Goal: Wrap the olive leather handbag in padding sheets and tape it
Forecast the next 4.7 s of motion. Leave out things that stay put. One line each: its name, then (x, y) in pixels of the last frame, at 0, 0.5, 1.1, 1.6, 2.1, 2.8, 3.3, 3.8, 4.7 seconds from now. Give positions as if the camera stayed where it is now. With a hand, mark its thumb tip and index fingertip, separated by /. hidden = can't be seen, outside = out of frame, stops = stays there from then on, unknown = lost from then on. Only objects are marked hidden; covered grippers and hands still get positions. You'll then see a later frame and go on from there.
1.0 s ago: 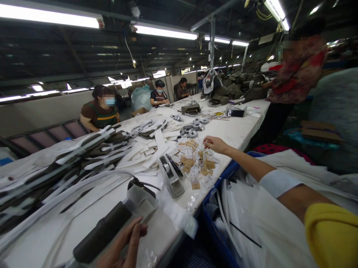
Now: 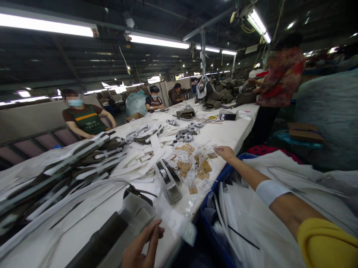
brown hang tag with string: (211, 152) (194, 152) (154, 182) (157, 186) (166, 188) (155, 247) outside outside outside
left hand: (158, 232)/(159, 222) (178, 187)/(179, 178) (147, 193)/(150, 193) (141, 206)/(142, 191) (155, 207)/(156, 206) (130, 207)/(137, 208) (95, 255)/(113, 247) outside outside
right hand: (212, 150)/(213, 151) (197, 147)/(191, 147) (157, 177)/(155, 177) (155, 187)/(156, 188) (161, 191)/(160, 183) (163, 213)/(168, 190) outside/(117, 240) outside outside

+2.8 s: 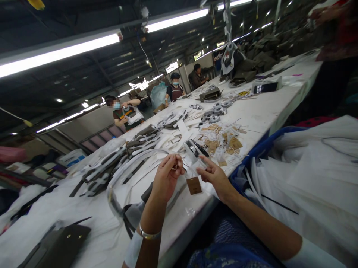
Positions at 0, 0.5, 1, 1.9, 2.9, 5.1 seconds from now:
brown hang tag with string: (194, 185) (167, 196) (139, 216) (129, 211) hidden hidden
left hand: (176, 156)/(179, 159) (161, 176)/(169, 177) (89, 219)/(108, 212) (88, 218)/(99, 206) (103, 233)/(99, 219) unknown
right hand: (197, 169)/(199, 157) (172, 206)/(169, 179) (138, 199)/(140, 201) (128, 211)/(124, 201) (107, 231)/(80, 226) unknown

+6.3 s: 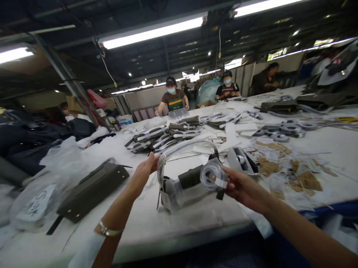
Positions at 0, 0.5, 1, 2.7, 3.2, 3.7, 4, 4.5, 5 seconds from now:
olive handbag wrapped in white padding: (189, 186) (191, 184) (192, 185) hidden hidden (187, 181) (181, 184) (174, 198) (173, 197)
coiled strap in white wrap: (213, 176) (181, 154) (185, 152) hidden hidden (192, 155) (180, 153) (161, 167) (160, 173)
brown cardboard strip: hidden hidden hidden (331, 168) (349, 167) (275, 161) (204, 172) (172, 183) (165, 179)
left hand: (155, 153)/(164, 158) (178, 154)/(179, 157) (181, 155)/(181, 154) unknown
right hand: (223, 167)/(222, 172) (184, 155)/(188, 157) (184, 150)/(189, 153) (333, 172)/(338, 171) (347, 170)/(356, 175) (287, 171)/(280, 178) (216, 183)/(209, 183) (176, 193)/(178, 195) (163, 182)/(161, 179)

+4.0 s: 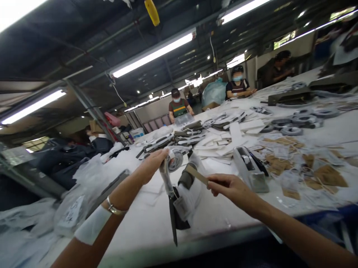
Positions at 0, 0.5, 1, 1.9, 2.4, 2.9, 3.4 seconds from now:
olive handbag wrapped in white padding: (186, 190) (176, 206) (175, 207) (187, 187) (189, 184) (178, 203) (173, 210)
coiled strap in white wrap: (173, 159) (160, 174) (160, 179) (166, 177) (164, 178) (168, 183) (164, 189)
brown cardboard strip: (197, 175) (170, 187) (164, 184) hidden hidden (161, 168) (159, 173)
left hand: (172, 148)/(173, 158) (160, 170)/(158, 162) (158, 170)/(160, 162) (164, 176)/(166, 165) (160, 176)/(161, 164) (165, 175)/(170, 169) (166, 178)/(169, 172)
right hand: (207, 184)/(203, 185) (173, 195)/(176, 198) (161, 187)/(162, 184) (165, 172)/(164, 173) (164, 173)/(165, 177) (168, 176)/(166, 178) (168, 180)/(166, 182)

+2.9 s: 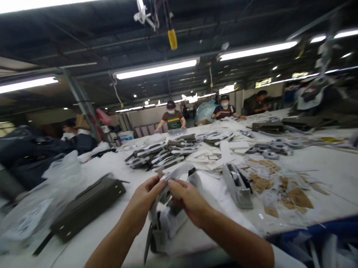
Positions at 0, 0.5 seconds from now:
olive handbag wrapped in white padding: (175, 212) (170, 219)
coiled strap in white wrap: (166, 191) (161, 196)

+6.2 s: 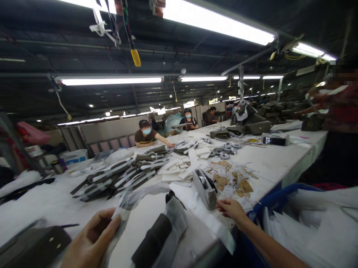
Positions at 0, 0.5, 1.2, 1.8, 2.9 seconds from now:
olive handbag wrapped in white padding: hidden outside (147, 260) (153, 257) (149, 253)
coiled strap in white wrap: hidden (124, 223) (130, 222) (135, 219) (132, 229)
piece of clear tape: (216, 205) (133, 220) (138, 227) (142, 223) hidden
right hand: (214, 201)/(217, 206) (140, 225)/(142, 228) (140, 232)/(139, 237) (147, 227)/(140, 230) (181, 211)/(179, 204)

